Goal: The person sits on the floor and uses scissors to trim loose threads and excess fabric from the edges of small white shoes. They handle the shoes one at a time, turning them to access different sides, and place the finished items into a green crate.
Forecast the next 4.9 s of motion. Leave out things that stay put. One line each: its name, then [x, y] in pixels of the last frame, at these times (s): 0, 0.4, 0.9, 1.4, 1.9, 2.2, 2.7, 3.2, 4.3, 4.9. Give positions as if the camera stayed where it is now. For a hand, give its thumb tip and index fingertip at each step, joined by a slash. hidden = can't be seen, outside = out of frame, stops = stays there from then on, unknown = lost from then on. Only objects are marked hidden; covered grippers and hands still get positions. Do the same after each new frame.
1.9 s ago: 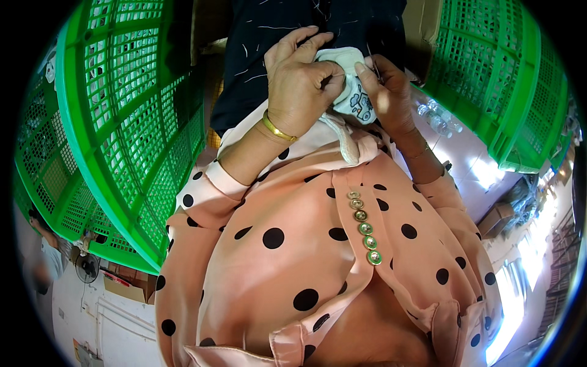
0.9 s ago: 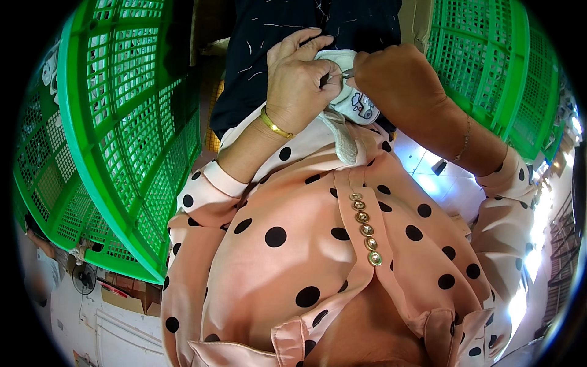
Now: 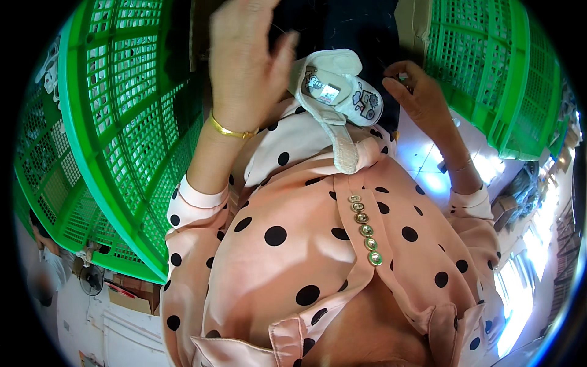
small white shoe with cartoon print: [336, 90] [350, 78] [347, 53] [342, 33] [352, 25] [356, 14] [349, 8] [335, 15] [340, 15] [335, 13]
small metal thread snips: [402, 81] [401, 80] [410, 67] [413, 83] [420, 79] [420, 66] [423, 53] [409, 54] [380, 60] [375, 61]
left hand: [296, 22]/outside [329, 44]/[344, 33] [338, 86]/[344, 65] [374, 82]/[375, 52] [351, 65]/[353, 44] [356, 54]/[350, 37] [365, 69]/[384, 53] [349, 73]/[364, 53] [349, 31]/[357, 17] [343, 35]/[336, 25]
right hand: [380, 82]/[389, 72] [379, 89]/[376, 84] [386, 73]/[383, 68] [376, 82]/[396, 48] [395, 74]/[406, 51] [397, 61]/[396, 53] [396, 48]/[385, 46] [362, 56]/[377, 44] [357, 59]/[381, 46] [353, 59]/[376, 48]

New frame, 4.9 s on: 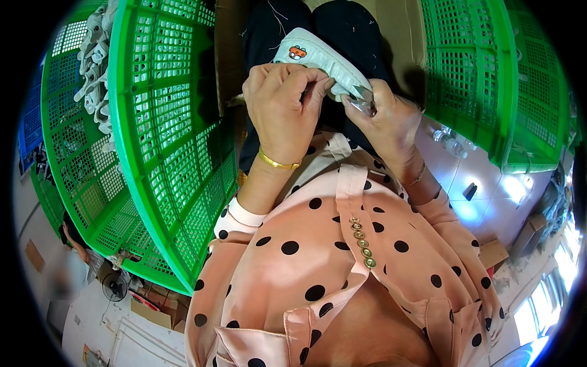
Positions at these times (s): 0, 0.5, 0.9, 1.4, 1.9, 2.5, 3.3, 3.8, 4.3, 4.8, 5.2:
small white shoe with cartoon print: [323, 64] [339, 79] [348, 104] [352, 102] [352, 101] [345, 102] [350, 97] [354, 102] [362, 109] [380, 100] [392, 101]
small metal thread snips: [363, 101] [382, 109] [390, 111] [371, 104] [370, 102] [388, 106] [374, 137] [372, 129] [401, 130] [428, 112] [435, 108]
left hand: [328, 85]/[319, 78] [332, 90]/[322, 87] [336, 94]/[326, 92] [342, 94]/[332, 91] [344, 91]/[335, 91] [259, 60]/[248, 50] [328, 104]/[318, 85] [326, 94]/[316, 71] [282, 44]/[276, 51] outside [388, 79]/[380, 62]
right hand: [344, 102]/[363, 89] [357, 113]/[383, 112] [373, 120]/[391, 115] [366, 116]/[394, 118] [365, 112]/[391, 112] [368, 114]/[379, 106] [370, 136]/[367, 99] [368, 136]/[373, 121] [385, 116]/[391, 122] [406, 107]/[408, 118] [412, 101]/[415, 115]

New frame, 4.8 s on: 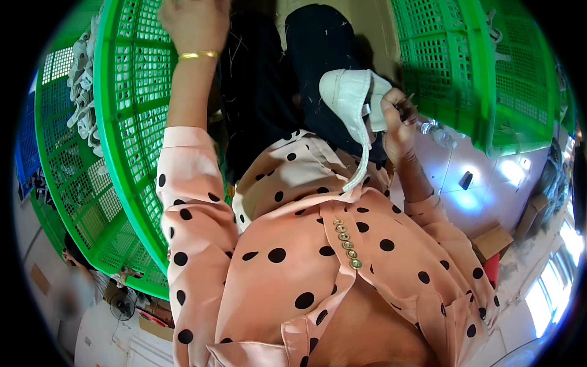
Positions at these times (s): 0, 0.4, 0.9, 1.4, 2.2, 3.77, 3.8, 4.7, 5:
small white shoe with cartoon print: [354, 99] [363, 98] [339, 90] [330, 107] hidden hidden hidden hidden hidden
small white shoe with cartoon print: hidden hidden hidden hidden hidden [233, 163] [248, 160] [357, 229] [295, 187]
small metal thread snips: [404, 106] [410, 100] [368, 101] [365, 120] hidden [278, 87] [292, 87] [304, 138] [307, 151]
left hand: [238, 6]/outside [354, 78]/[347, 61] [335, 105]/[317, 47] [303, 112]/[309, 76] [64, 204]/[63, 195] [241, 209]/[243, 194] [255, 209]/[264, 194] outside [252, 179]/[235, 170]
right hand: [380, 103]/[384, 114] [386, 95]/[390, 110] [349, 101]/[359, 92] [347, 111]/[363, 102] unknown

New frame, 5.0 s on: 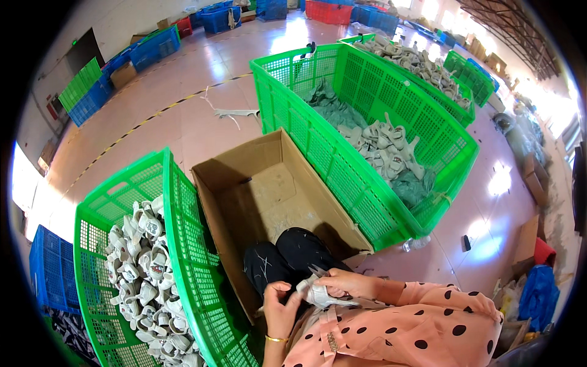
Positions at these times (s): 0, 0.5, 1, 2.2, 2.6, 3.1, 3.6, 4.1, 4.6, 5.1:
small white shoe with cartoon print: [321, 293] [312, 295] [315, 259] [317, 290] [317, 288] [320, 288] [319, 289] [329, 284] stops
small metal thread snips: [320, 272] [315, 281] [319, 244] [319, 274] [315, 254] [322, 274] [311, 276] [322, 269] [333, 258] [333, 261]
left hand: [297, 292]/[288, 289] [309, 296]/[304, 287] [292, 247]/[295, 249] [321, 297]/[304, 277] [323, 296]/[307, 282] [306, 282]/[303, 279] [299, 280]/[295, 277] [329, 296]/[326, 268] [313, 283]/[313, 281] [306, 281]/[302, 275]
right hand: [316, 282]/[328, 289] [310, 291]/[312, 299] [311, 254]/[308, 261] [320, 282]/[332, 267] [314, 252]/[326, 265] [323, 282]/[337, 271] [315, 276]/[331, 271] [323, 282]/[312, 265] [327, 273]/[325, 261] [326, 275]/[328, 265]

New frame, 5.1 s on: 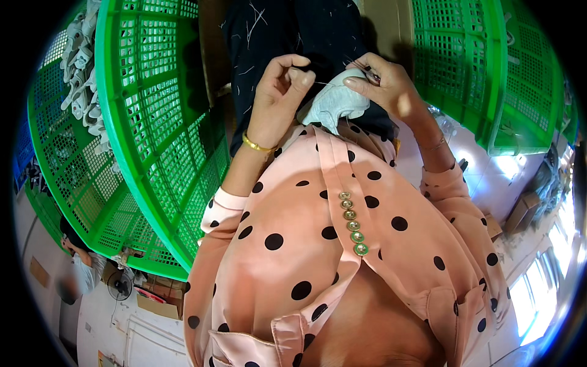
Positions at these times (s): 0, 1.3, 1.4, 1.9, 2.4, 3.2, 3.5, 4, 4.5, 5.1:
small white shoe with cartoon print: [339, 99] [336, 101] [335, 101] [341, 99] [342, 101] [349, 92] [343, 77] [338, 100] [329, 99] [321, 98]
small metal thread snips: [367, 72] [362, 74] [360, 73] [357, 73] [357, 84] [372, 54] [391, 71] [356, 55] [334, 84] [360, 59]
left hand: [312, 76]/[311, 64] [305, 105]/[308, 96] [308, 99]/[308, 97] [333, 93]/[315, 102] [332, 72]/[322, 95] [331, 110]/[351, 102] [327, 90]/[330, 71] [319, 86]/[316, 83] [305, 74]/[308, 72] [281, 72]/[282, 72]
right hand: [345, 85]/[354, 70] [343, 86]/[353, 69] [342, 84]/[354, 68] [343, 84]/[355, 67] [354, 94]/[382, 85] [376, 48]/[362, 63] [377, 88]/[363, 67] [340, 62]/[342, 79] [335, 94]/[362, 88] [341, 62]/[349, 65]

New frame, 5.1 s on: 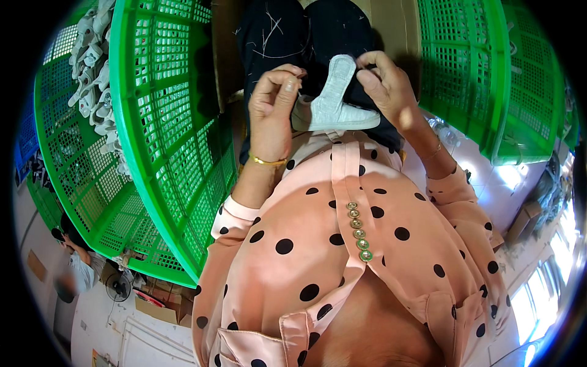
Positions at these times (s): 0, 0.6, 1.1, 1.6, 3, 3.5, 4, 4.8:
small white shoe with cartoon print: [334, 107] [345, 103] [318, 65] [332, 36] [354, 121] [355, 115] [354, 114] [351, 112]
small metal thread snips: [371, 70] [369, 51] [376, 51] [409, 43] [376, 47] [377, 45] [368, 47] [364, 42]
left hand: [295, 80]/[297, 80] [338, 87]/[334, 78] [348, 86]/[354, 71] [287, 17]/[287, 9] [333, 61]/[333, 71] [332, 59]/[334, 51] [333, 58]/[332, 63] [333, 61]/[335, 54]
right hand: [353, 73]/[360, 75] [355, 59]/[357, 75] [356, 59]/[372, 83] [386, 52]/[380, 70] [366, 62]/[411, 53] [368, 63]/[418, 56] [361, 57]/[415, 58] [354, 58]/[407, 52]

